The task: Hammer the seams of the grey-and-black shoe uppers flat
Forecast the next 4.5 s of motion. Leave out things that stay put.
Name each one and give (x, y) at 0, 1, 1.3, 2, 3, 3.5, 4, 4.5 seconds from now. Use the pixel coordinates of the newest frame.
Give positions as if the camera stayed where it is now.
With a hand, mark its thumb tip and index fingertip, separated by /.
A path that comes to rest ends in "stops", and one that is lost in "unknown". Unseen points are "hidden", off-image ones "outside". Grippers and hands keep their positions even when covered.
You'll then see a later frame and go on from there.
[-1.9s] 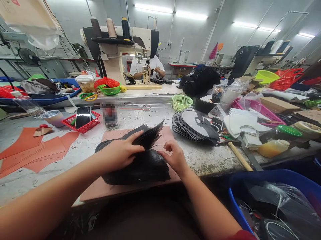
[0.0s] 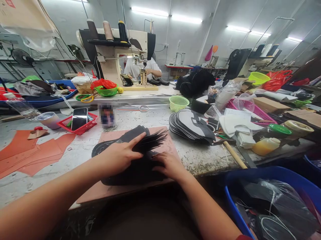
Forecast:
bundle of black leather shoe pieces: (140, 139) (133, 130) (133, 130) (132, 128) (133, 130) (135, 132) (124, 128) (94, 131)
stack of black leather shoe pieces: (136, 173) (136, 173) (136, 173) (136, 173) (136, 173) (136, 173) (136, 173) (121, 163)
left hand: (125, 156)/(140, 156) (124, 147)/(132, 144) (127, 154)/(132, 145) (123, 148)/(129, 143) (125, 150)/(131, 145) (127, 152)/(134, 147) (123, 151)/(125, 137) (83, 126)/(82, 122)
right hand: (153, 169)/(150, 161) (153, 171)/(149, 163) (156, 162)/(150, 162) (150, 169)/(144, 156) (149, 160)/(150, 154) (153, 153)/(150, 154) (131, 125)/(130, 125) (118, 179)/(116, 167)

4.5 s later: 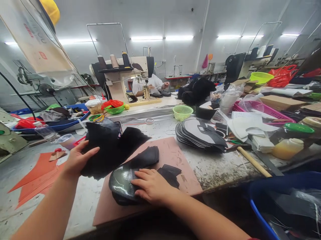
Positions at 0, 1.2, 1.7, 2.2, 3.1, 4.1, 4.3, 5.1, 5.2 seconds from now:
bundle of black leather shoe pieces: (109, 148) (93, 182) (100, 181) (107, 179) (154, 132) (146, 139) stops
stack of black leather shoe pieces: (135, 179) (153, 180) (153, 180) (153, 180) (153, 180) (137, 193) (136, 194) (134, 189) (134, 189)
left hand: (100, 145)/(99, 141) (59, 178)/(83, 160) (73, 178)/(88, 178) unknown
right hand: (134, 196)/(130, 183) (113, 201)/(118, 166) (115, 202)/(120, 165) (117, 212)/(126, 162) (173, 195)/(168, 189) (161, 196)/(160, 198) (161, 196)/(158, 198) (157, 179)/(153, 179) (158, 178)/(153, 178)

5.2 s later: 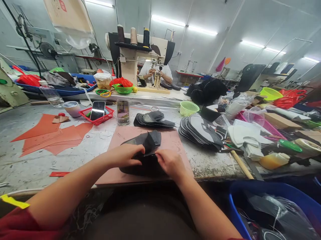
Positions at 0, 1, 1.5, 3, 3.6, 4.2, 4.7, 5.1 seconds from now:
stack of black leather shoe pieces: (145, 155) (141, 155) (143, 156) (139, 158) (141, 158) (143, 157) (146, 156) (143, 158)
left hand: (139, 161)/(142, 155) (135, 158)/(145, 153) (139, 154)/(147, 150) (138, 148)/(150, 142) (140, 149)/(152, 140) (141, 152)/(153, 143) (138, 173)/(148, 158) (139, 151)/(153, 144)
right hand: (159, 156)/(154, 155) (147, 158)/(144, 158) (151, 164)/(149, 165) (149, 175)/(150, 169) (152, 172)/(152, 168) (155, 162)/(152, 160) (154, 162)/(150, 162) (151, 175)/(152, 168)

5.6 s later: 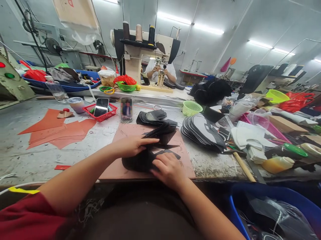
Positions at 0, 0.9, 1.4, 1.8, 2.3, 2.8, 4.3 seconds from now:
stack of black leather shoe pieces: (145, 153) (145, 153) (146, 114) (149, 153) (150, 155) (145, 157) (143, 155)
single black leather shoe piece: hidden hidden (156, 146) (204, 151) (238, 155) (200, 148) (196, 155)
left hand: (143, 149)/(156, 142) (144, 148)/(154, 145) (138, 117)/(149, 112) (144, 162)/(160, 165) (130, 149)/(124, 141) (126, 148)/(123, 142) (139, 157)/(144, 154)
right hand: (154, 167)/(154, 164) (156, 172)/(154, 166) (172, 144)/(170, 140) (221, 150)/(218, 152) (244, 149)/(242, 150) (196, 159)/(188, 154) (155, 169)/(151, 166)

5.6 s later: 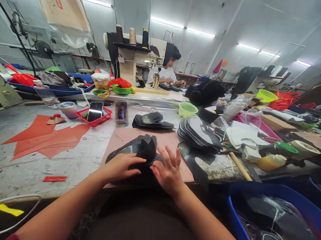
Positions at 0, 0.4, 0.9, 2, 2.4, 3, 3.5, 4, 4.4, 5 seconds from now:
left hand: (139, 170)/(145, 162) (138, 163)/(145, 156) (137, 164)/(145, 157) (138, 168)/(145, 159) (139, 176)/(146, 164) (138, 177)/(145, 166) (138, 176)/(146, 168) (135, 179)/(144, 170) (135, 168)/(151, 165) (138, 162)/(149, 156)
right hand: (153, 166)/(154, 168) (145, 183)/(147, 175) (150, 169)/(146, 169) (156, 168)/(150, 166) (151, 173)/(149, 173) (152, 171)/(148, 172) (150, 182)/(150, 176) (151, 180)/(152, 174) (158, 181)/(157, 174) (158, 174)/(156, 170)

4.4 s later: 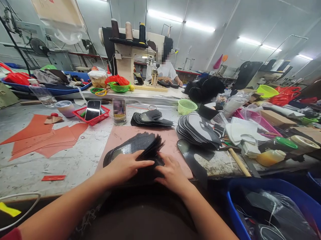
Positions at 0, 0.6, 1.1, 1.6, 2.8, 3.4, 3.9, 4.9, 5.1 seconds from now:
left hand: (134, 166)/(150, 163) (136, 160)/(148, 154) (133, 182)/(144, 168) (135, 181)/(143, 169) (138, 159)/(148, 155) (135, 183)/(145, 168) (137, 159)/(142, 158) (136, 178)/(144, 163) (138, 182)/(144, 163)
right hand: (156, 179)/(155, 171) (156, 171)/(154, 168) (159, 173)/(156, 170) (156, 172)/(156, 169) (153, 181)/(153, 174) (155, 176)/(154, 174) (152, 173)/(150, 169) (156, 168)/(155, 173) (157, 170)/(156, 176)

